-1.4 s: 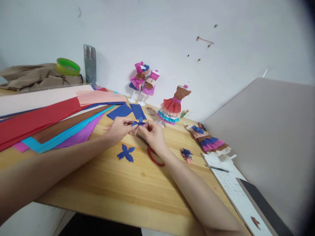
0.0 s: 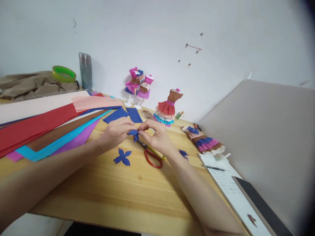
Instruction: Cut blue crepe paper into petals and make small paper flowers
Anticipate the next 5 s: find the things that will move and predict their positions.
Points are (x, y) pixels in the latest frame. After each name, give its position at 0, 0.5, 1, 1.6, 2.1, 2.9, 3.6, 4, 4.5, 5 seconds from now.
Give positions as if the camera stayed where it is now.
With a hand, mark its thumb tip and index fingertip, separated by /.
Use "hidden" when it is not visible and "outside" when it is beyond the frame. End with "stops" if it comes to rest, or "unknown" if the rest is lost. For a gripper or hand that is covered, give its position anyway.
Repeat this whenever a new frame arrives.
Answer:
blue crepe paper flower with thin pink stem: (135, 134) (136, 138) (137, 139) (137, 139) (140, 132) (140, 127) (157, 120) (155, 126) stops
left hand: (131, 127)/(138, 131) (133, 133)/(138, 134) (134, 134)/(136, 136) (133, 133)/(135, 136) (141, 133)/(137, 137) (133, 122)/(141, 124) (155, 116)/(156, 119) (155, 122)/(155, 123) (154, 122)/(154, 124) (153, 123)/(152, 127)
right hand: (141, 131)/(140, 134) (140, 136)/(140, 138) (142, 137)/(140, 138) (142, 137)/(141, 137) (150, 117)/(144, 129) (146, 132)/(143, 134) (165, 117)/(165, 119) (160, 125)/(160, 127) (159, 127)/(157, 131) (157, 124)/(159, 128)

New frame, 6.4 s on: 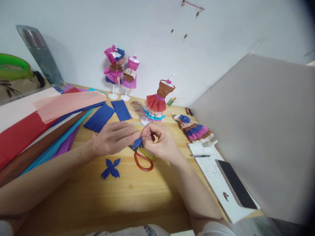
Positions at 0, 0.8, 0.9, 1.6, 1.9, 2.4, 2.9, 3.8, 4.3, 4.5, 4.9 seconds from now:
blue crepe paper flower with thin pink stem: (137, 142) (137, 137) (138, 137) (139, 140) (135, 132) (136, 133) (137, 133) (137, 132) (136, 135) (135, 136) (137, 135)
left hand: (135, 138)/(138, 140) (134, 130)/(139, 134) (134, 131)/(139, 136) (135, 136)/(142, 139) (140, 129)/(137, 131) (142, 133)/(139, 135) (141, 133)/(141, 133) (138, 126)/(138, 134) (138, 126)/(138, 135) (138, 125)/(138, 134) (134, 117)/(138, 132)
right hand: (144, 140)/(145, 141) (144, 134)/(144, 139) (144, 135)/(143, 138) (143, 131)/(145, 130) (143, 130)/(142, 131) (144, 131)/(141, 136) (144, 133)/(143, 137) (142, 134)/(143, 132) (140, 135)/(141, 135) (139, 136)/(140, 135) (136, 136)/(141, 135)

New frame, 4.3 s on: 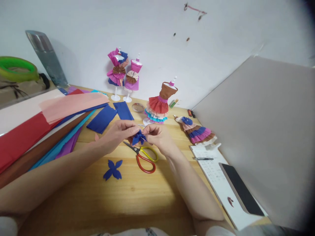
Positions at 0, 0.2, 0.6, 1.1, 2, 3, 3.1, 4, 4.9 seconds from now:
blue crepe paper flower with thin pink stem: (139, 137) (137, 138) (140, 137) (141, 138) (137, 134) (134, 137) (134, 137) (135, 140) (135, 145)
left hand: (141, 128)/(140, 137) (141, 127)/(141, 136) (136, 119)/(140, 133) (138, 120)/(139, 134) (135, 117)/(142, 132) (136, 137)/(132, 142) (135, 138)/(129, 142) (135, 139)/(127, 142) (134, 143)/(128, 147)
right hand: (142, 137)/(144, 137) (141, 138)/(143, 137) (139, 138)/(143, 137) (142, 140)/(143, 139) (146, 133)/(145, 138) (142, 135)/(140, 140) (142, 136)/(141, 141) (141, 141)/(140, 140) (139, 143)/(141, 143)

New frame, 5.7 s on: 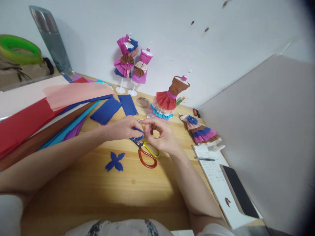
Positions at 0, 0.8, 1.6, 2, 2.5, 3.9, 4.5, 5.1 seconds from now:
blue crepe paper flower with thin pink stem: (138, 135) (139, 139) (139, 140) (139, 140) (138, 131) (142, 121) stops
left hand: (140, 134)/(136, 140) (140, 137)/(134, 142) (140, 139)/(134, 144) (141, 140)/(133, 142) (142, 131)/(142, 137) (146, 121)/(143, 125) (147, 124)/(147, 124) (145, 113)/(144, 124)
right hand: (145, 134)/(140, 125) (146, 137)/(146, 128) (147, 138)/(147, 128) (146, 138)/(148, 129) (148, 127)/(147, 126) (148, 119)/(147, 123) (145, 120)/(145, 124) (145, 121)/(145, 125)

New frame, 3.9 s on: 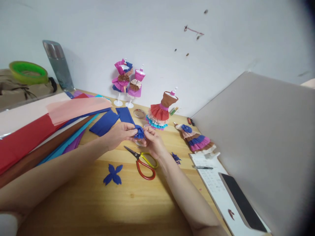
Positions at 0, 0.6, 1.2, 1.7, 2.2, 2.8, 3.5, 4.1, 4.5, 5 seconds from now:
left hand: (142, 133)/(140, 136) (143, 135)/(143, 135) (141, 125)/(140, 135) (141, 130)/(143, 137) (141, 137)/(149, 129) (139, 132)/(145, 126) (140, 132)/(144, 124) (140, 132)/(142, 126) (139, 134)/(142, 125) (138, 139)/(144, 128)
right hand: (143, 131)/(144, 134) (141, 131)/(142, 135) (141, 132)/(142, 136) (142, 133)/(140, 138) (143, 135)/(144, 143) (143, 133)/(142, 138) (141, 135)/(142, 137) (137, 139)/(140, 137) (140, 135)/(140, 135) (141, 133)/(142, 135)

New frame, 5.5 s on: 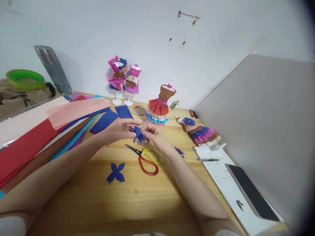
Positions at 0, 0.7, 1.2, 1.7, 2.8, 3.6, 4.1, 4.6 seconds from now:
blue crepe paper flower with thin pink stem: (138, 134) (137, 136) (137, 137) (135, 137) (136, 139) stops
left hand: (137, 136)/(142, 125) (136, 132)/(143, 126) (138, 137)/(144, 130) (136, 136)/(138, 132) (136, 136)/(137, 136) stops

